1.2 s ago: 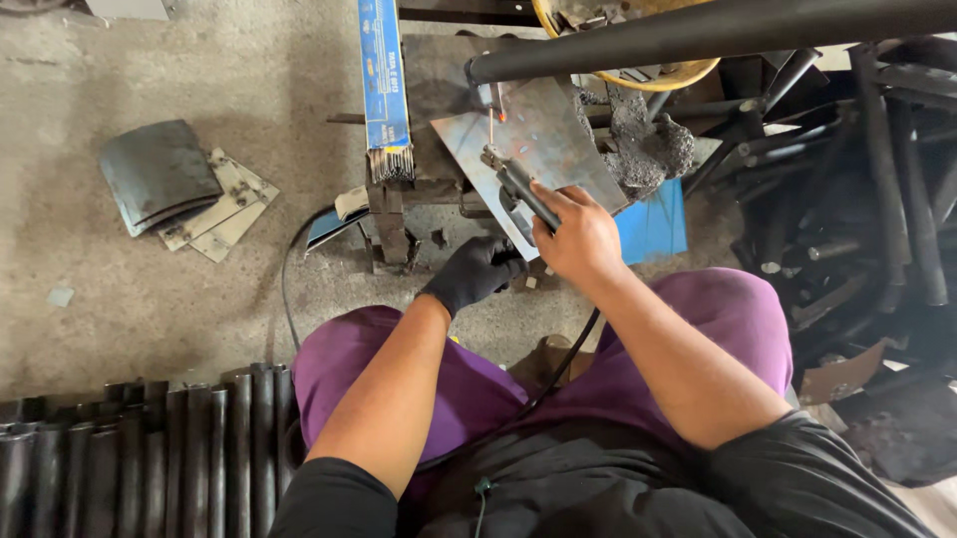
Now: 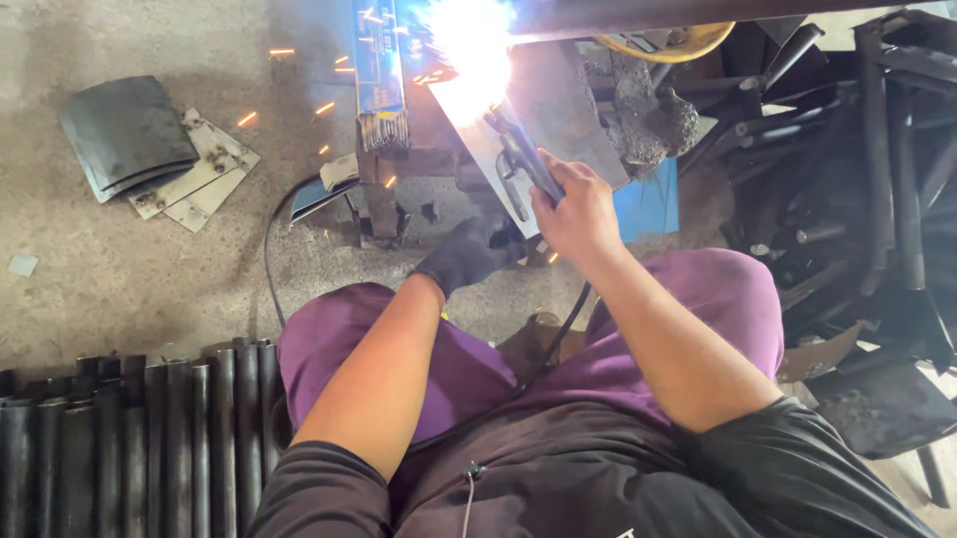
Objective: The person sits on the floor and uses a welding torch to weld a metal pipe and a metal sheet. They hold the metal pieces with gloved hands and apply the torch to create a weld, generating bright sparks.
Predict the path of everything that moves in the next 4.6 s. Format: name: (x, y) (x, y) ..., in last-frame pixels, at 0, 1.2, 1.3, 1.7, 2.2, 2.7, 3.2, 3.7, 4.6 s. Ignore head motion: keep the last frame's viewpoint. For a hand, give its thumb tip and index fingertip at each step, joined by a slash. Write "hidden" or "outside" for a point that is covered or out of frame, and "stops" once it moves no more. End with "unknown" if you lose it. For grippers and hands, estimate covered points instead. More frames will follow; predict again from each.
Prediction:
welding torch (electrode holder): (525, 158) (521, 165) (519, 166) (520, 166) (520, 164) (521, 168) (520, 169) (507, 168) (518, 161)
left hand: (524, 250)/(518, 233) (508, 249)/(511, 232) (506, 249)/(510, 232) (505, 248)/(510, 233) (503, 251)/(508, 236) (503, 253)/(507, 235) (502, 254)/(506, 235) (499, 259)/(496, 247) (498, 272)/(492, 261)
right hand: (535, 191)/(541, 148) (533, 199)/(537, 155) (533, 200)/(537, 156) (532, 201)/(537, 158) (532, 202)/(537, 160) (533, 204)/(536, 163) (530, 205)/(535, 162) (534, 200)/(527, 174) (538, 193)/(531, 166)

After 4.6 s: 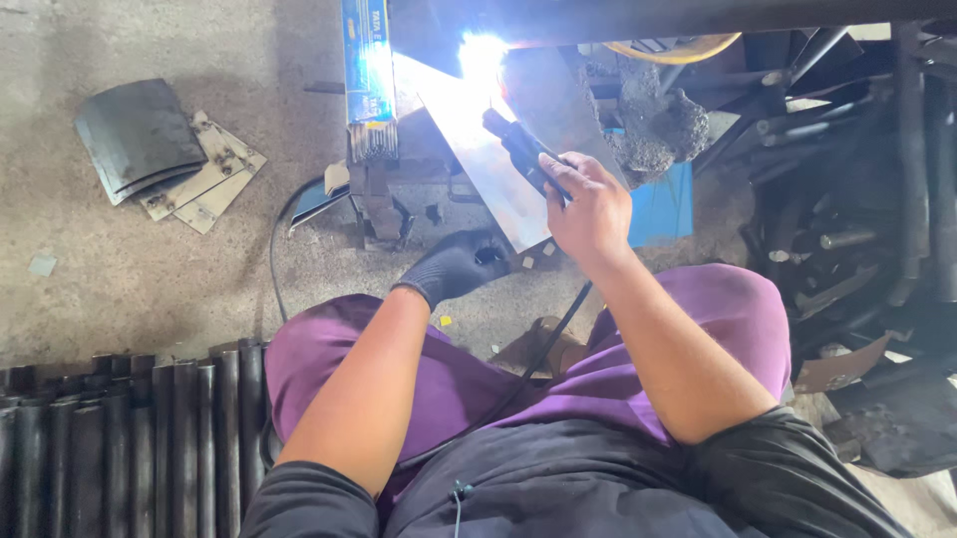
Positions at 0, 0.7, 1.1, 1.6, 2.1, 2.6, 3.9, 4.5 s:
welding torch (electrode holder): (529, 154) (526, 154) (522, 167) (680, 110) (769, 122) (620, 160) (571, 133) (565, 132)
long dark metal pipe: (695, 15) (695, 15) (695, 15) outside outside (340, 124) (384, 125) (398, 126)
flat metal sheet: (531, 127) (531, 127) (531, 127) (525, 154) (608, 31) (595, 26) (611, 74) (605, 86)
left hand: (507, 269)/(501, 257) (479, 275)/(461, 278) (459, 287)/(440, 268) (594, 37)/outside outside (234, 40)/(174, 33) (289, 52)/(241, 40) (296, 53)/(230, 29)
right hand: (550, 188)/(543, 160) (548, 183)/(543, 158) (551, 195)/(552, 158) (698, 127)/(685, 97) (732, 174)/(772, 113) (600, 208)/(639, 150) (555, 172)/(579, 126) (544, 179)/(582, 127)

